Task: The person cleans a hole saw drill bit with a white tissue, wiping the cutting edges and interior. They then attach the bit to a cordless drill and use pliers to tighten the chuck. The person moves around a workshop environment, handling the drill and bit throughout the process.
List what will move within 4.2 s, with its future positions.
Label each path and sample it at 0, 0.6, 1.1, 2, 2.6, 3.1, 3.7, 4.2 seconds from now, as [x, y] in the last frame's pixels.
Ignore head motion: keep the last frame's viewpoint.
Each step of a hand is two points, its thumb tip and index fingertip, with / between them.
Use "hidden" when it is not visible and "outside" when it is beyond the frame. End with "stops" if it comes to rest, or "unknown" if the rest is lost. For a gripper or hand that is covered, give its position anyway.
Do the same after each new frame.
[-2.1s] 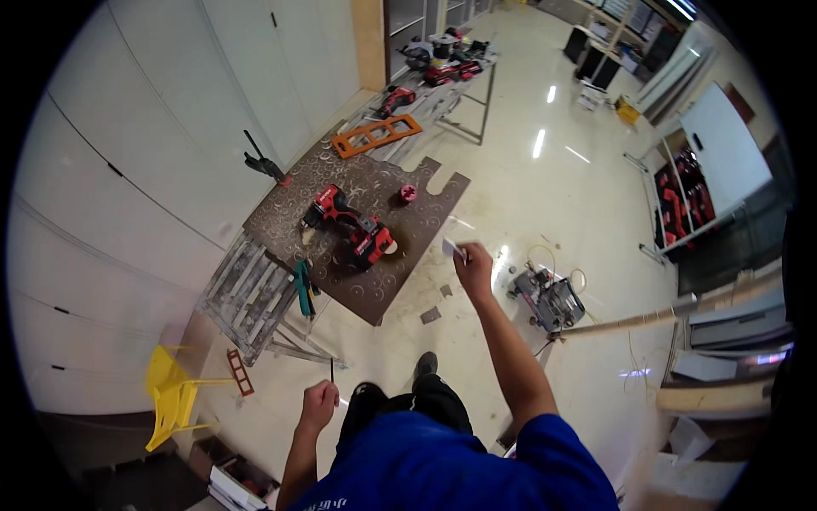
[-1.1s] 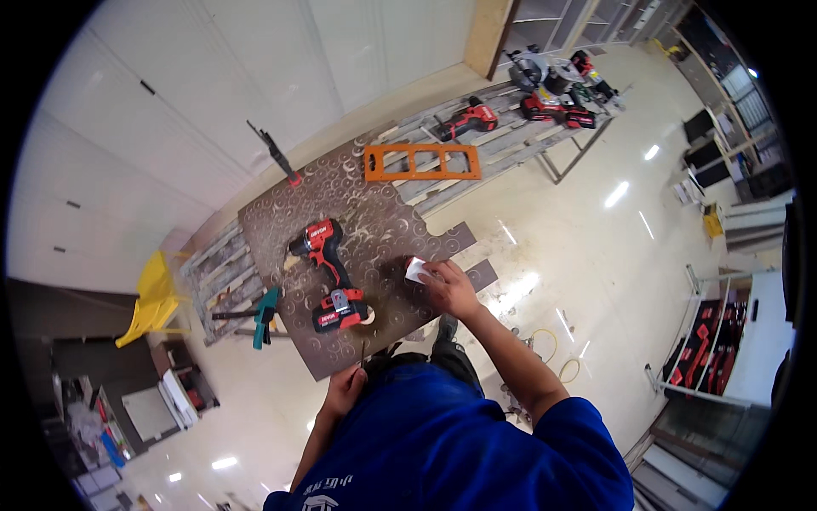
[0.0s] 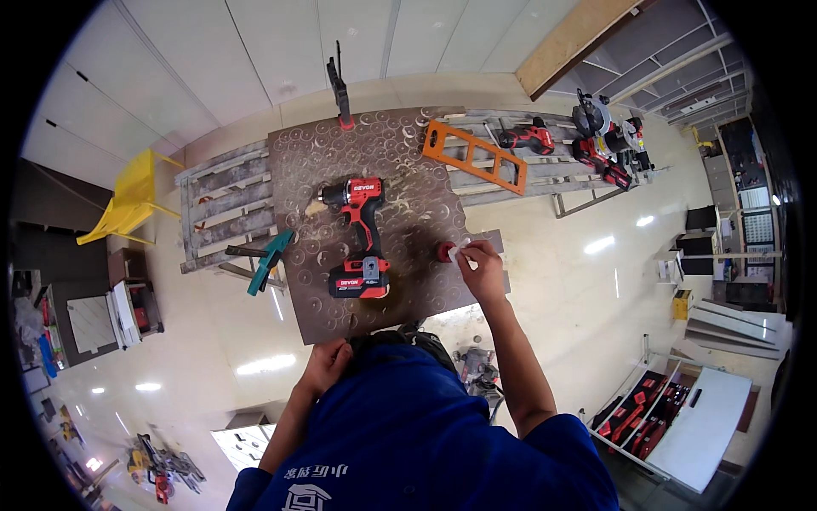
white tissue: [457, 250] [460, 256] [458, 257] [464, 240] [451, 236] [436, 254] [438, 258] [462, 252]
right hand: [460, 256]/[463, 251] [460, 256]/[473, 249] [457, 260]/[467, 252] [457, 261]/[468, 258] [463, 234]/[469, 243] [444, 272]/[446, 266] [445, 267]/[449, 265] [464, 258]/[472, 252]

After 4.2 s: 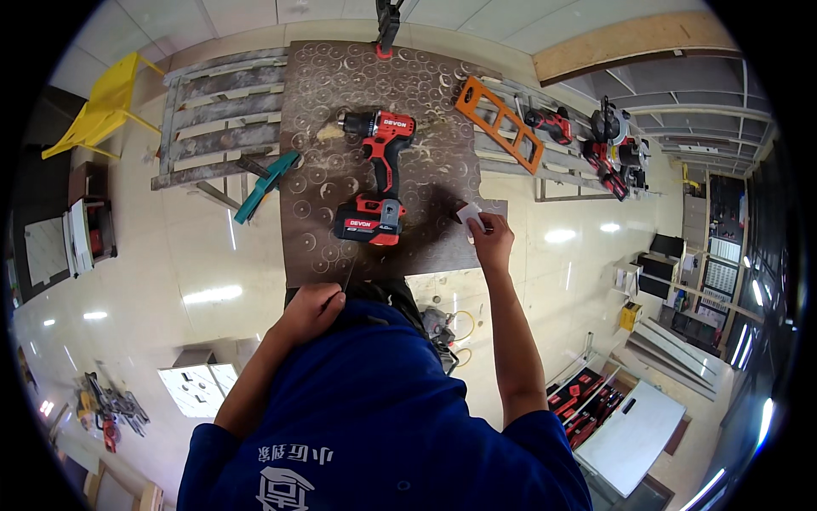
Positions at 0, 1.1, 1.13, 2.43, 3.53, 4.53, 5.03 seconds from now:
white tissue: [470, 215] [459, 233] [461, 235] [458, 241] [447, 239] [452, 232] [452, 233]
red hole saw bit: [457, 212] [472, 215] [473, 217] [474, 222] [468, 217] stops
thin dark metal rod: [349, 278] [464, 236] [466, 233] [462, 242] [468, 234] [464, 230] [461, 230]
left hand: [344, 298]/[332, 305] [460, 250]/[446, 257] [463, 245]/[450, 252] [463, 254]/[454, 261] [476, 246]/[466, 257] [471, 240]/[461, 251] [464, 241]/[457, 250]
right hand: [471, 221]/[480, 217] [468, 223]/[463, 243] [466, 226]/[462, 246] [460, 234]/[459, 258] [457, 232]/[452, 247] stops

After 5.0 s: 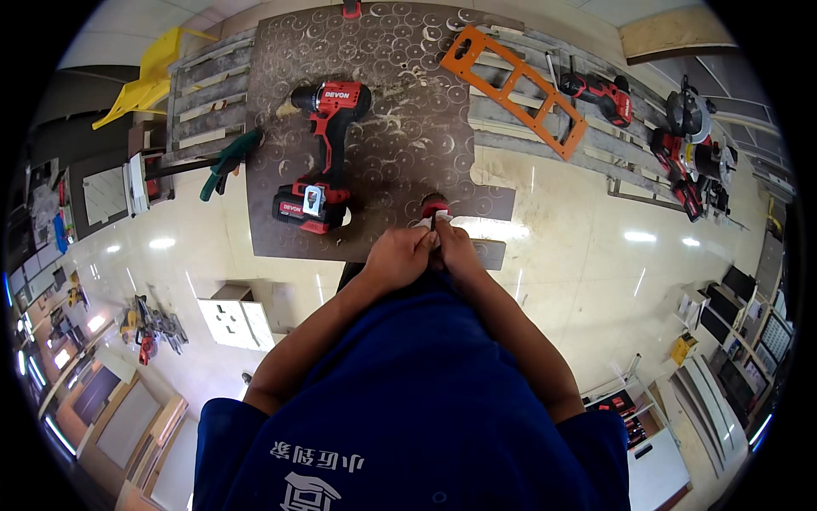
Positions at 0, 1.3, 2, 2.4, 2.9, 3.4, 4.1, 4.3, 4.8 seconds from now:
white tissue: [430, 222] [440, 214] [519, 202] [509, 200] [508, 201] [505, 198] [510, 206] [511, 204] [525, 215]
red hole saw bit: [434, 206] [462, 202] [531, 221] [520, 220] [525, 216] [518, 215] [521, 222] [526, 219] [541, 238]
thin dark metal rod: [433, 222] hidden hidden hidden hidden [489, 217] [507, 206] [507, 207] [517, 218]
left hand: [431, 236]/[424, 245] [435, 228]/[429, 220] [432, 239]/[433, 235] [422, 240]/[421, 237] [422, 244]/[422, 240] [484, 225]/[480, 208] [492, 215]/[496, 210] [493, 215]/[497, 209] [499, 217]/[503, 210]
right hand: [441, 217]/[431, 243] [443, 220]/[444, 212] [516, 212]/[519, 213] [506, 226]/[509, 214] [506, 217]/[508, 209] [506, 221]/[505, 208] [506, 228]/[506, 215] [512, 223]/[509, 213] [516, 229]/[517, 220]

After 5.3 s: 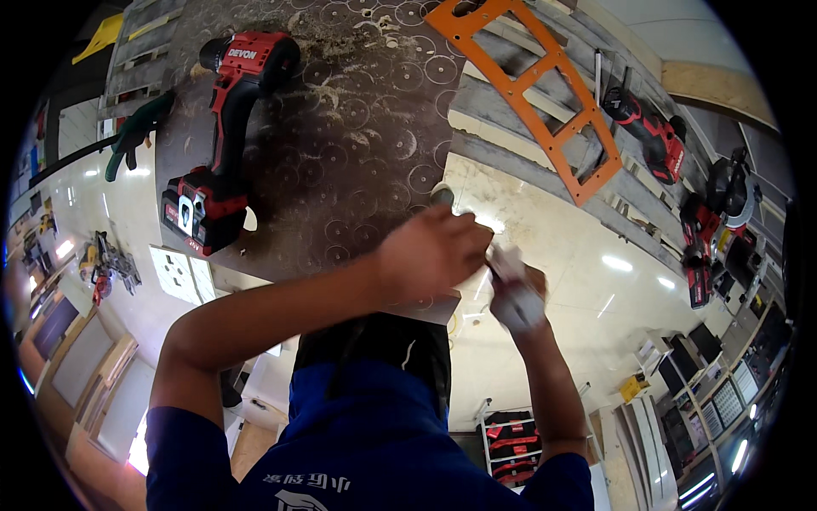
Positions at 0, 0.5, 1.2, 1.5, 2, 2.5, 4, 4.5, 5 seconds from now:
white tissue: [507, 263] [504, 241] [510, 262] [499, 259] [501, 253] [517, 291] [500, 253] [513, 247] [508, 254]
red hole saw bit: [517, 304] [517, 281] [523, 303] [514, 298] [516, 294] [527, 338] [518, 291] [532, 287] [528, 290]
thin dark metal rod: [492, 268] [487, 256] [493, 267] [486, 267] [488, 262] [502, 300] [491, 259] stops
left hand: [464, 274]/[478, 259] [458, 257]/[473, 246] [464, 256]/[479, 248] [463, 255]/[477, 247] [466, 256]/[480, 245] [478, 284]/[498, 274] [461, 263]/[476, 251] [469, 258]/[482, 251] [468, 258]/[480, 248]
right hand: [486, 284]/[491, 273] [486, 267]/[494, 259] [489, 286]/[496, 271] [483, 276]/[489, 268] [482, 276]/[487, 263] [490, 298]/[496, 283] [488, 277]/[491, 276] [493, 270]/[496, 247] [491, 265]/[495, 248]

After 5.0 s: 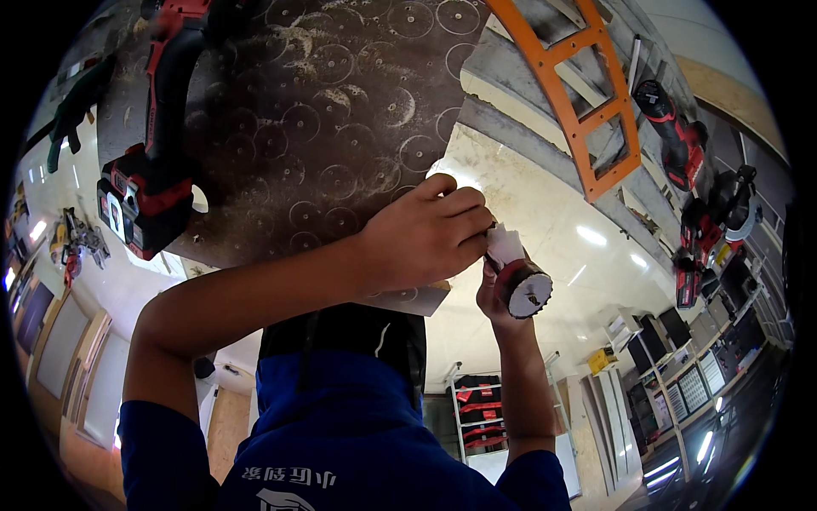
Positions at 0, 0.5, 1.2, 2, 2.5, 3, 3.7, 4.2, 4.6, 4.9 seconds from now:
white tissue: [504, 245] [505, 243] [500, 243] [509, 289] [490, 253] [483, 258] [488, 245] [477, 262] [490, 277] [478, 262]
red hole saw bit: [523, 289] [523, 288] [508, 294] [508, 348] [491, 304] [496, 304] [492, 294] [480, 311] [497, 332] [491, 314]
thin dark metal rod: [493, 262] [492, 264] [487, 260] [497, 311] [481, 269] [483, 265] [486, 259] hidden hidden hidden
left hand: [462, 253]/[478, 242] [464, 252]/[479, 243] [459, 256]/[474, 248] [465, 297]/[491, 286] [455, 261]/[473, 252] [451, 264]/[466, 255] [465, 256]/[474, 244] [449, 267]/[462, 258] [458, 283]/[476, 278] [451, 269]/[469, 260]
right hand: [485, 257]/[490, 237] [482, 256]/[488, 237] [473, 266]/[484, 246] [485, 309]/[498, 288] [476, 286]/[485, 265] [473, 279]/[485, 256] [468, 269]/[491, 247] [460, 281]/[477, 253] [472, 295]/[493, 271] [469, 298]/[482, 274]

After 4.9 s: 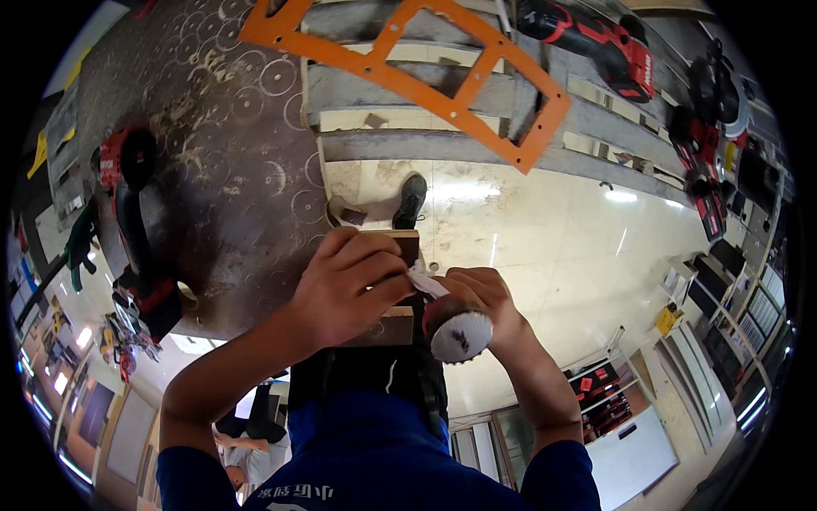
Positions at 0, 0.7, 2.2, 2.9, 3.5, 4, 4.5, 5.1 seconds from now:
white tissue: [426, 281] outside outside outside outside outside outside outside
red hole saw bit: [456, 330] outside hidden outside outside outside outside outside
left hand: [396, 296]/[406, 284] outside outside outside outside outside outside outside
right hand: [431, 319]/[431, 292] outside outside outside outside outside outside outside

